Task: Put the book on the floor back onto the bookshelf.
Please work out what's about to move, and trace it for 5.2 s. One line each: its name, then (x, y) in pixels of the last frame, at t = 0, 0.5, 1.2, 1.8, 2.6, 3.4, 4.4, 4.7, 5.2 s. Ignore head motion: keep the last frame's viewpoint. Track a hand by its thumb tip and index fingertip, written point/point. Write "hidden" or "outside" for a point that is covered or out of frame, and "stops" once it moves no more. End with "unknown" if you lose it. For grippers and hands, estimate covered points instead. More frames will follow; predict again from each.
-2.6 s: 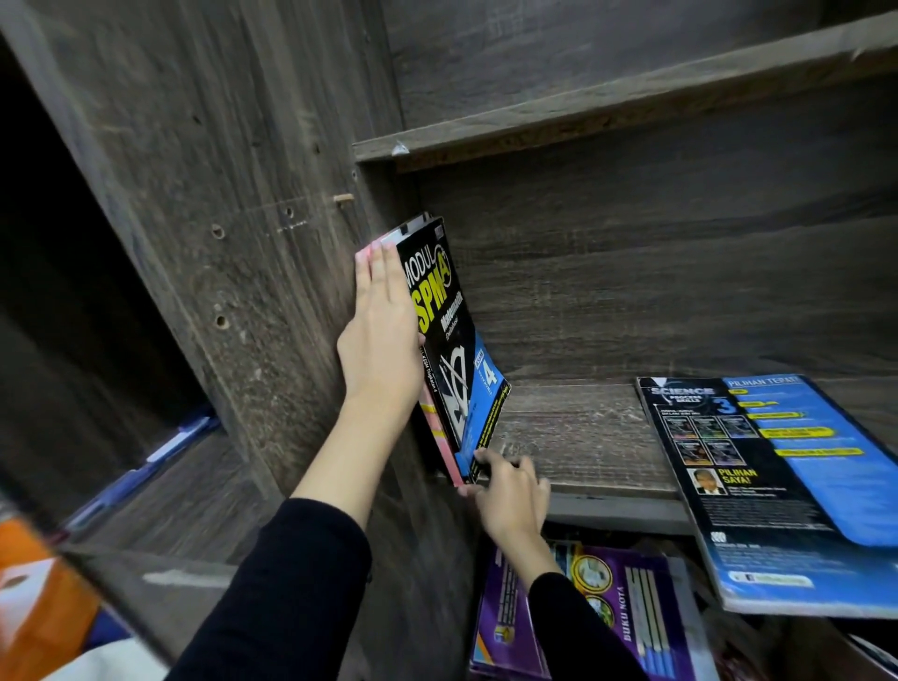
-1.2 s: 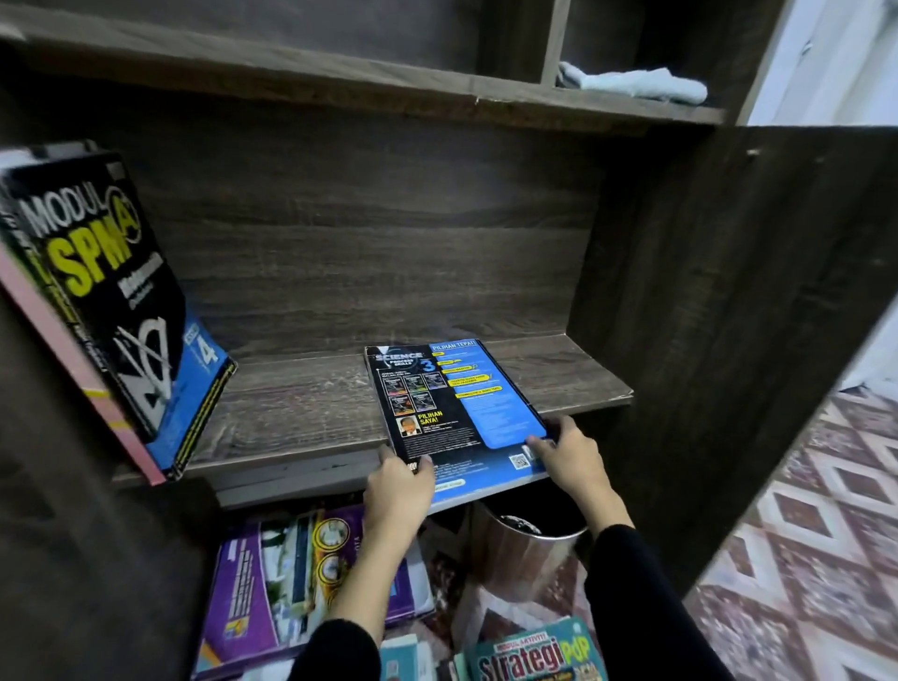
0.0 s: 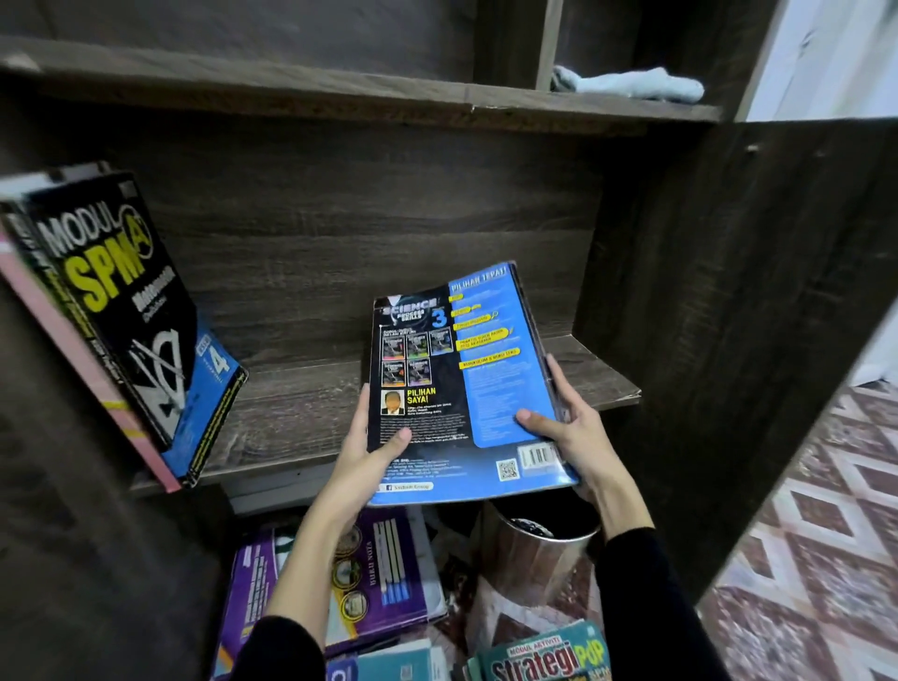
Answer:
black and blue Science 3 book: (456, 386) (337, 294) (122, 311) (139, 342) (159, 326) (152, 329) stops
purple Buku Nota notebook: (334, 583) (334, 583) (334, 583) (334, 583) (334, 583) (334, 583) (334, 583) (320, 575) (320, 598)
left hand: (412, 426)/(369, 376) (271, 321)/(200, 286) (86, 282)/outside (124, 356)/(27, 189) (85, 325)/outside (107, 330)/(69, 244) (309, 624)/(294, 674) (319, 640)/(296, 668) (304, 656)/outside
right hand: (514, 419)/(541, 357) (382, 365)/(411, 268) (153, 470)/(126, 401) (163, 526)/(150, 398) (165, 482)/(193, 433) (210, 473)/(224, 452) (337, 556)/(344, 516) (321, 547)/(337, 504) (325, 578)/(348, 523)

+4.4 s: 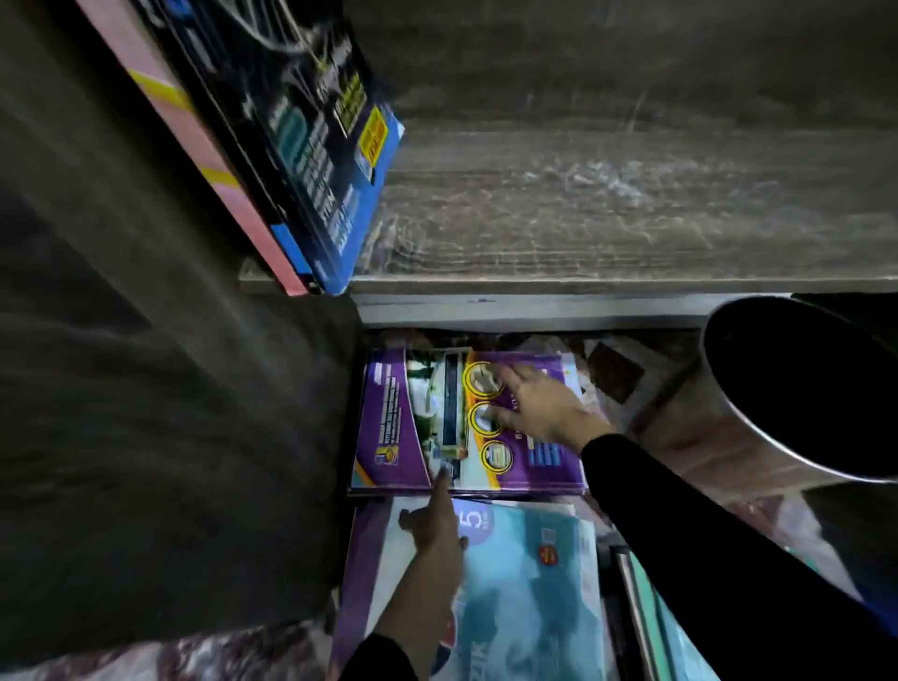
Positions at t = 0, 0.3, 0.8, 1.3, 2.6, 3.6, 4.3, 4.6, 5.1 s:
purple Buku Nota notebook: (466, 421) (464, 421) (461, 445) (480, 475) outside (678, 277) (701, 249) (717, 248) (815, 140)
left hand: (449, 467)/(429, 503) (455, 480)/(428, 494) (440, 491)/(424, 508) (432, 509)/(382, 511) (683, 425)/(638, 332) (595, 192)/(564, 149) (561, 195)/(489, 190) (595, 277)/(517, 266) (696, 96)/(736, 119)
right hand: (486, 406)/(493, 360) (463, 388)/(479, 342) (464, 420)/(487, 365) (488, 450)/(483, 382) outside (773, 223)/(813, 203) (817, 207)/(822, 159) (738, 446)/(700, 344) (851, 302)/outside

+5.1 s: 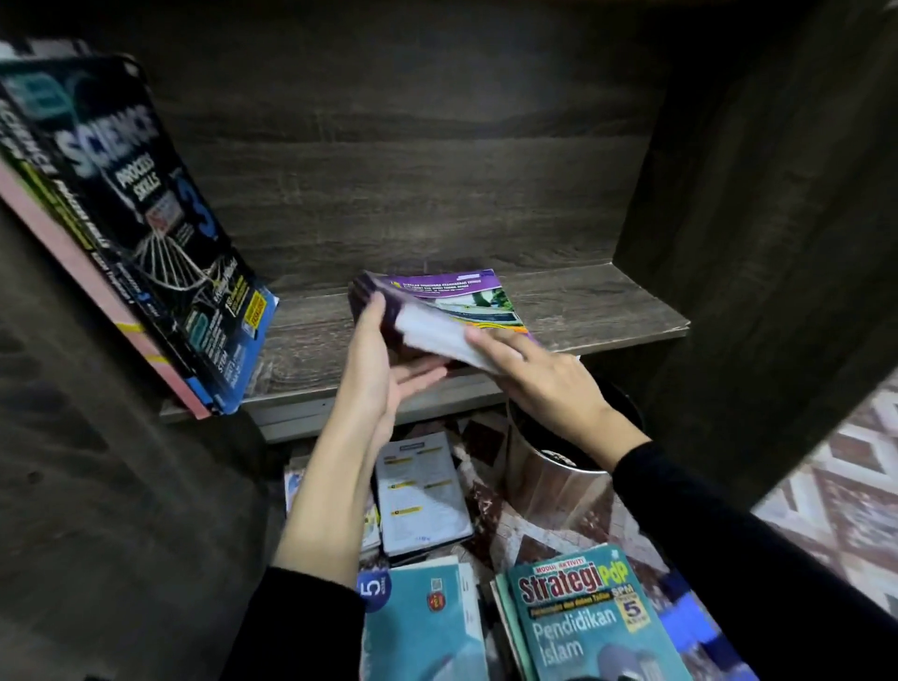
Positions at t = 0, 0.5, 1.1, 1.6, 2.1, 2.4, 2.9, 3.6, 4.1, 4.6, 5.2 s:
purple Buku Nota notebook: (449, 306) (641, 150) hidden hidden hidden (392, 303) hidden hidden hidden hidden hidden
pink Science 5 book: hidden (521, 282) (498, 355) (480, 350) (472, 348) (482, 349) (483, 361) (469, 270) (307, 189) (138, 156) (160, 240)
dark blue Pengajian Am book: (442, 337) (676, 240) (394, 326) (460, 445) (494, 350) stops
left hand: (385, 300)/(415, 301) (450, 322)/(444, 334) (442, 370)/(422, 350) (420, 376)/(415, 353) (425, 375)/(408, 357) (420, 376)/(417, 355) (409, 379)/(425, 363) (366, 326)/(340, 276) (227, 303)/(207, 249) (158, 113)/outside (176, 247)/(53, 52)
right hand: (492, 370)/(459, 323) (593, 313)/(686, 269) (547, 408)/(598, 417) (504, 397)/(555, 415) (511, 372)/(580, 343) (533, 375)/(591, 337) (540, 369)/(542, 368) (539, 308)/(581, 240) (379, 274)/(427, 188) (250, 351)/(218, 275) (194, 423)/(200, 302)

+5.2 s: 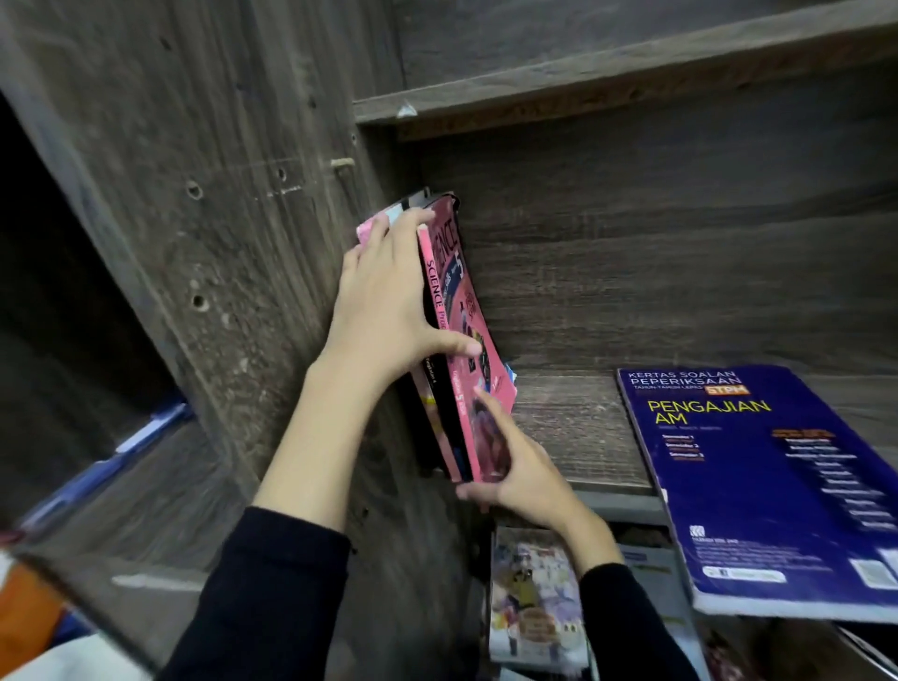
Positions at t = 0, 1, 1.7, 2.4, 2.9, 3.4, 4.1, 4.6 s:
dark blue Pengajian Am book: (758, 477) (758, 477) (758, 477) (750, 480) (754, 483) (746, 489) (735, 441) (673, 326)
left hand: (481, 346)/(433, 210) (434, 332)/(400, 208) (508, 491)/(514, 468) (699, 504)/(652, 483) (706, 511)/(661, 502) (671, 510)/(650, 460) (654, 488)/(619, 414) (618, 382)/(596, 351)
right hand: (454, 489)/(475, 383) (467, 466)/(487, 443) (654, 494)/(660, 474) (861, 541)/outside (852, 550)/outside (846, 501)/(895, 460) (825, 491)/(890, 404) (734, 429)/(818, 316)

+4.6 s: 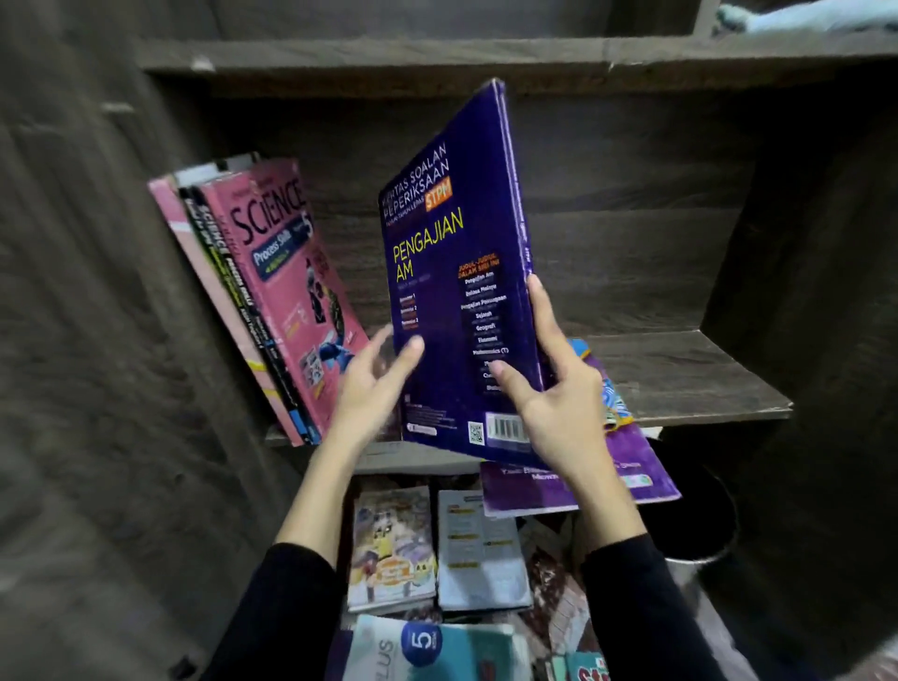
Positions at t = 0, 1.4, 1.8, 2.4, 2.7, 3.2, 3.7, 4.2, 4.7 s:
purple Buku Nota notebook: (617, 456) (617, 456) (617, 456) (617, 456) (617, 456) (617, 456) (543, 426) (541, 445) (518, 360)
dark blue Pengajian Am book: (460, 288) (299, 308) (302, 291) stops
left hand: (421, 337)/(409, 313) (275, 310)/(232, 175) (277, 297)/(224, 178) (273, 289)/(216, 164) (299, 386)/(295, 344) (449, 459)/(445, 451) (507, 423)/(463, 416) (497, 459)/(459, 410) (460, 401)/(423, 354)
right hand: (496, 367)/(538, 276) (319, 463)/(330, 395) (331, 435)/(337, 380) (328, 426)/(335, 397) (367, 439)/(379, 429) (564, 438)/(578, 437) (604, 451)/(639, 415) (594, 462)/(605, 418) (576, 394)/(609, 324)

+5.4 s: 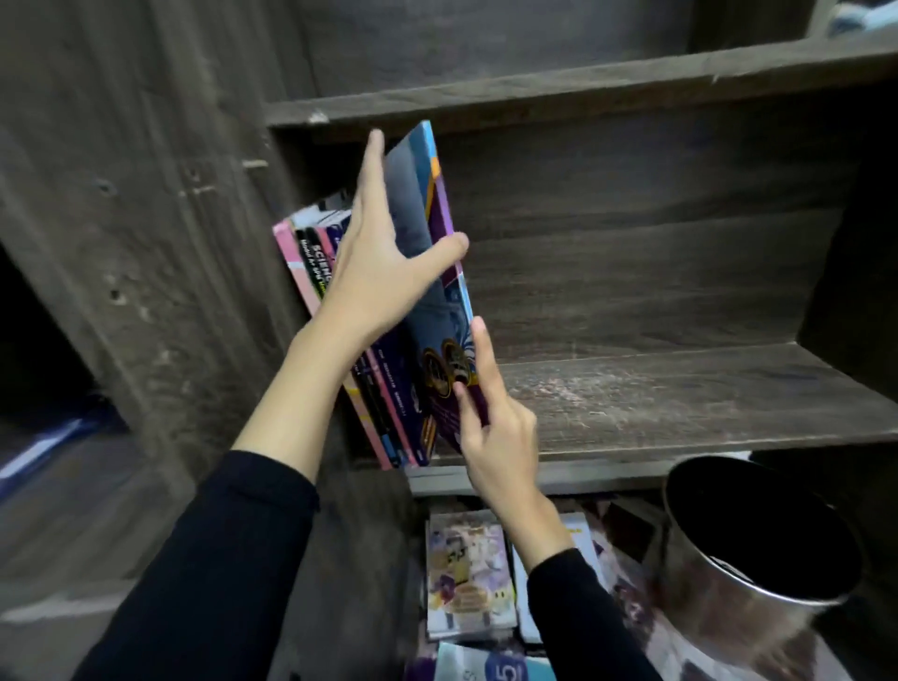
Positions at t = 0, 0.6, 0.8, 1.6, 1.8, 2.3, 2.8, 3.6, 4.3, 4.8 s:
purple Buku Nota notebook: (438, 302) (399, 311) (406, 327) (409, 325) (411, 320) (425, 384) stops
teal and white PBD Plus Fizik book: (491, 666) (491, 666) (491, 666) (491, 666) (491, 666) (491, 666) (491, 666) (478, 620) (473, 600) outside
left hand: (468, 236)/(375, 125) (386, 286)/(335, 180) (391, 310)/(353, 208) (384, 305)/(345, 204) (381, 298)/(344, 193) (430, 487)/(430, 463) (488, 673)/(434, 631) outside/(427, 664) outside/(448, 657) (532, 601)/(496, 537)
right hand: (451, 387)/(470, 316) (399, 408)/(404, 350) (393, 457)/(397, 368) (421, 452)/(423, 403) (423, 452)/(425, 407) (485, 548)/(496, 548) outside/(515, 649) outside/(506, 669) outside/(488, 660) (553, 627)/(546, 547)

